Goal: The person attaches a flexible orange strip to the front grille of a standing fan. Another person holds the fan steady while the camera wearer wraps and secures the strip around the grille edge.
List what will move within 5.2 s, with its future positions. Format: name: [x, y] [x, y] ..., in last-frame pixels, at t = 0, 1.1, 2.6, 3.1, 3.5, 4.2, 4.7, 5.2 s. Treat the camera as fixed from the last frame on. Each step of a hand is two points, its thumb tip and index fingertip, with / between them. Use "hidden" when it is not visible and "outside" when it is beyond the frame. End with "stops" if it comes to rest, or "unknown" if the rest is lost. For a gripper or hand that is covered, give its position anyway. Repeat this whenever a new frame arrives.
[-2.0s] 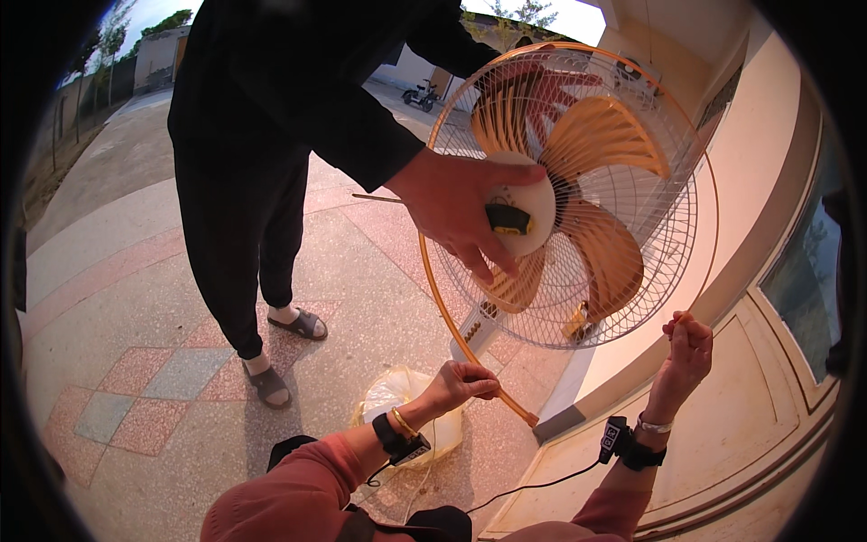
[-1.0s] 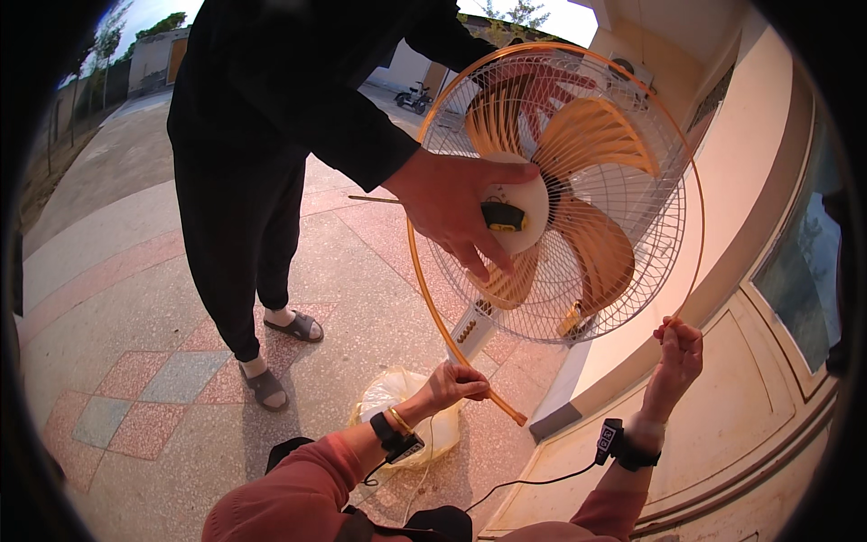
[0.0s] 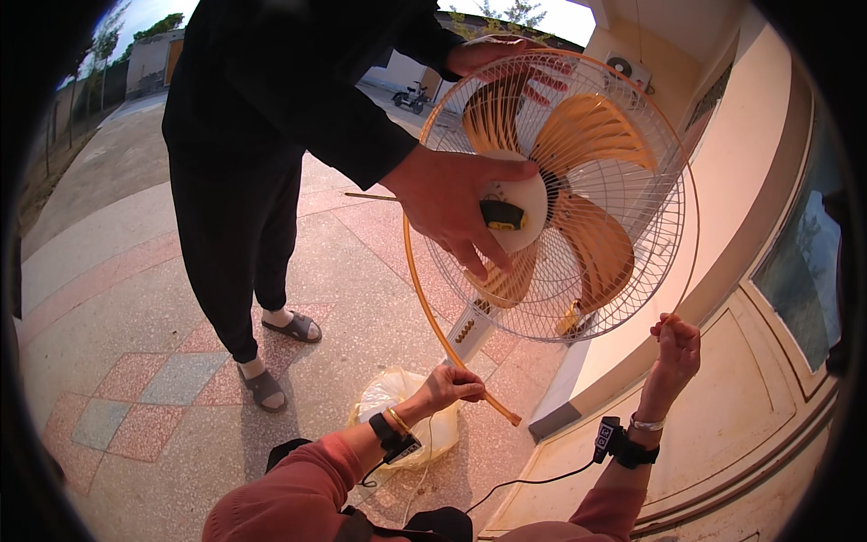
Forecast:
flexible orange rim strip: [413, 268] [436, 290] [435, 284] [424, 270] [425, 268] [420, 268] [424, 272] [429, 275]
right hand: [670, 324]/[671, 322] [635, 329]/[641, 328] [647, 326]/[649, 328] [641, 327]/[645, 328] [641, 326]/[643, 324] [647, 317]/[649, 314] [641, 324]/[645, 320] [640, 328]/[644, 326]

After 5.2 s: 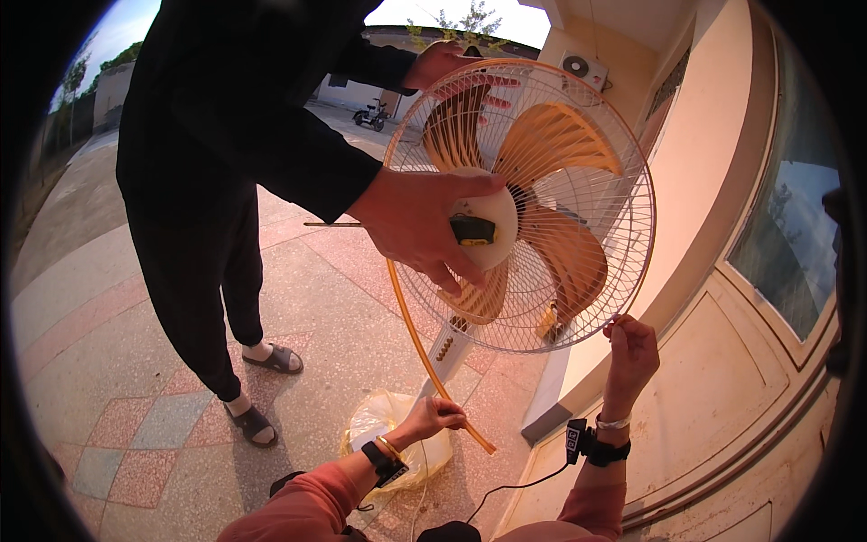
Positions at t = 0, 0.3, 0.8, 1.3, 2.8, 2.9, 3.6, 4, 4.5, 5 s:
flexible orange rim strip: [400, 298] [400, 299] [400, 298] [401, 297] [411, 299] [411, 300] [423, 305] [430, 315] [439, 320] [432, 315]
left hand: [462, 417]/[463, 419] [460, 417]/[461, 418] [460, 418]/[461, 419] [462, 417]/[463, 418] [492, 414]/[494, 415] [495, 413]/[496, 414] [516, 398]/[518, 398] [520, 394]/[522, 393] [535, 376]/[537, 376] [516, 393]/[520, 391]

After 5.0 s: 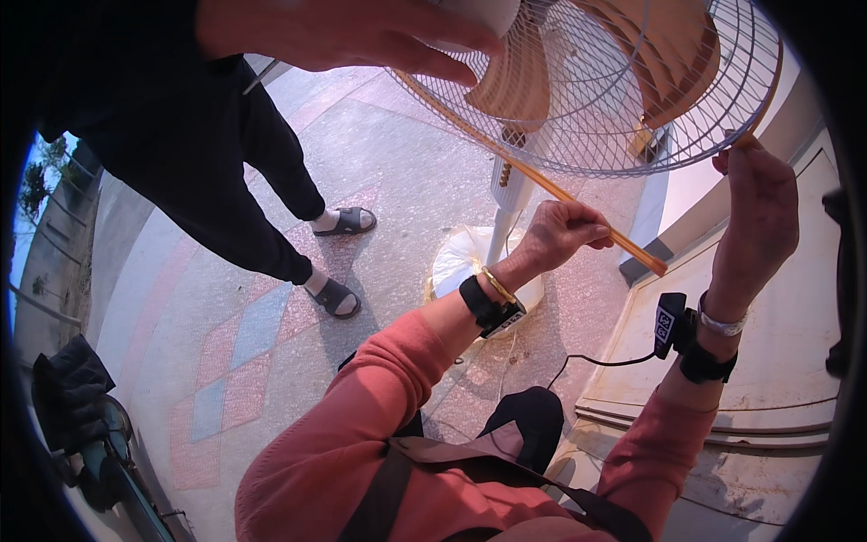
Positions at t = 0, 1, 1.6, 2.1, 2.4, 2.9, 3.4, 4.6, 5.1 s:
flexible orange rim strip: [467, 130] [471, 133] [471, 133] [465, 136] [449, 125] [453, 132] [452, 134] [452, 130] [460, 136]
left hand: [604, 231]/[609, 227] [601, 258]/[605, 257] [604, 259]/[607, 258] [596, 257]/[600, 253] [592, 252]/[597, 248] [592, 255]/[599, 252] [591, 260]/[597, 258] [583, 253]/[590, 252] [600, 252]/[606, 252]
right hand: [731, 155]/[746, 145] [730, 151]/[739, 143] [737, 150]/[744, 144] [718, 160]/[732, 165] [724, 163]/[740, 170] [764, 128]/[776, 131] [762, 140]/[769, 136] [746, 129]/[752, 122] [727, 126]/[735, 120]

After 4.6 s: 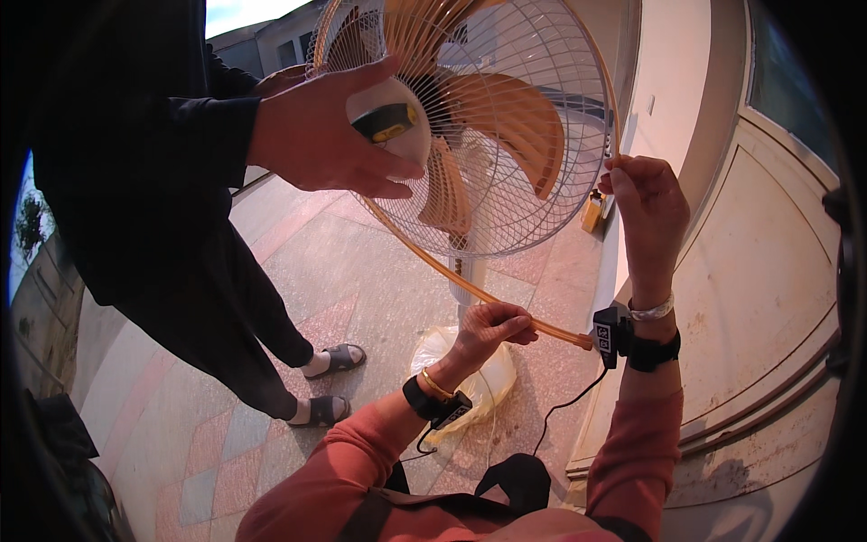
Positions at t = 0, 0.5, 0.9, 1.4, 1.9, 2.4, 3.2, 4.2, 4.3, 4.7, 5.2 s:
flexible orange rim strip: [402, 238] [409, 242] [401, 238] [417, 217] [432, 208] [409, 223] [405, 229] [403, 223] [399, 224] stops
left hand: [522, 319]/[530, 318] [534, 315]/[540, 314] [539, 317]/[545, 316] [539, 332]/[544, 332] [522, 339]/[528, 343] [551, 322]/[556, 324] [543, 328]/[546, 330] [528, 326]/[535, 329] [524, 321]/[531, 324] [513, 324]/[519, 325] [517, 347]/[520, 347]
right hand: [616, 173]/[620, 164] [601, 178]/[608, 170] [620, 170]/[625, 154] [683, 181]/[678, 160] [705, 175]/[703, 162] [661, 186]/[650, 171] [644, 172]/[642, 159] [651, 185]/[640, 163] [647, 188]/[635, 171] [647, 179]/[646, 166] [644, 177]/[642, 169]

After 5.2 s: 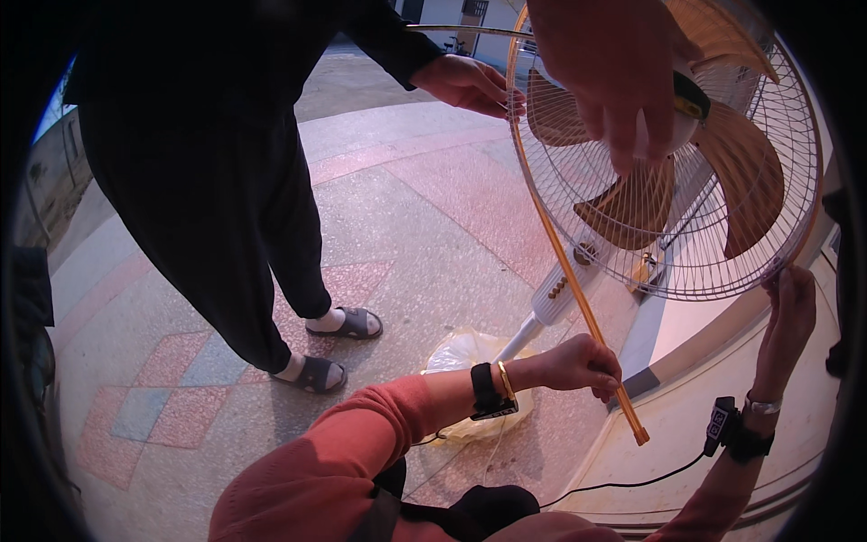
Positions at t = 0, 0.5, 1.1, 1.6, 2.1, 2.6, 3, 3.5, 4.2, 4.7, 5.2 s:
flexible orange rim strip: [536, 203] [545, 221] [533, 211] [531, 212] [541, 195] [557, 190] [559, 193] [556, 199] [517, 193] [519, 192] [523, 185]
left hand: [614, 386]/[614, 387] [639, 419]/[639, 419] [611, 412]/[616, 412] [604, 425]/[609, 425] unknown
right hand: [788, 276]/[784, 267] [781, 278]/[782, 266] [802, 269]/[802, 270] [814, 226]/[813, 232] [810, 219]/[809, 225] [801, 227]/[800, 231] [803, 236]/[802, 237] [796, 239]/[801, 241] [807, 239]/[806, 232] [799, 245]/[798, 249] [798, 248]/[796, 252]

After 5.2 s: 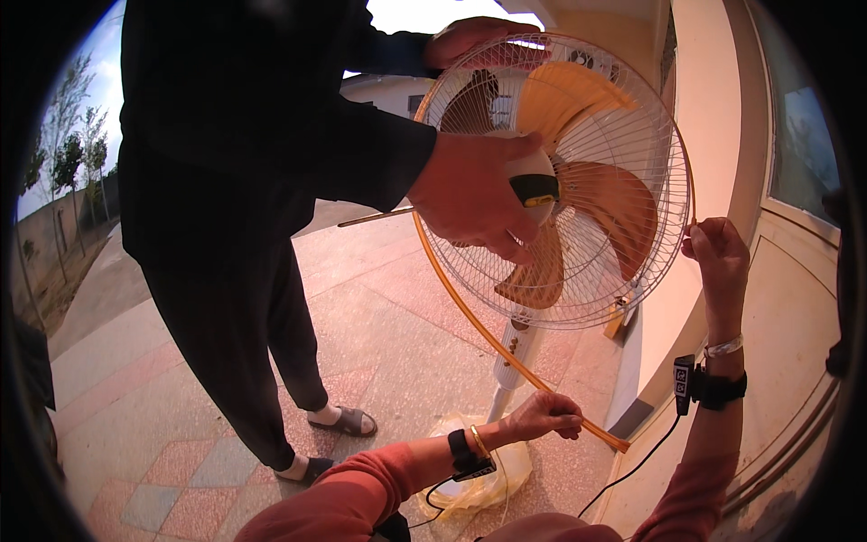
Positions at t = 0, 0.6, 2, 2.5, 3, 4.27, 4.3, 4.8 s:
flexible orange rim strip: [446, 283] [449, 290] [463, 296] [454, 291] [466, 294] [520, 329] [521, 328] [548, 333]
left hand: [577, 419]/[582, 420] [574, 427]/[577, 431] [599, 401]/[602, 406] [587, 407]/[590, 410] [594, 408]/[597, 412] [636, 359]/[640, 358] [637, 358]/[641, 357] [637, 346]/[642, 344]
right hand: [696, 227]/[697, 231] [690, 232]/[693, 234] [706, 247]/[699, 230] [707, 237]/[707, 229] [709, 236]/[707, 227] [697, 251]/[694, 228] stops

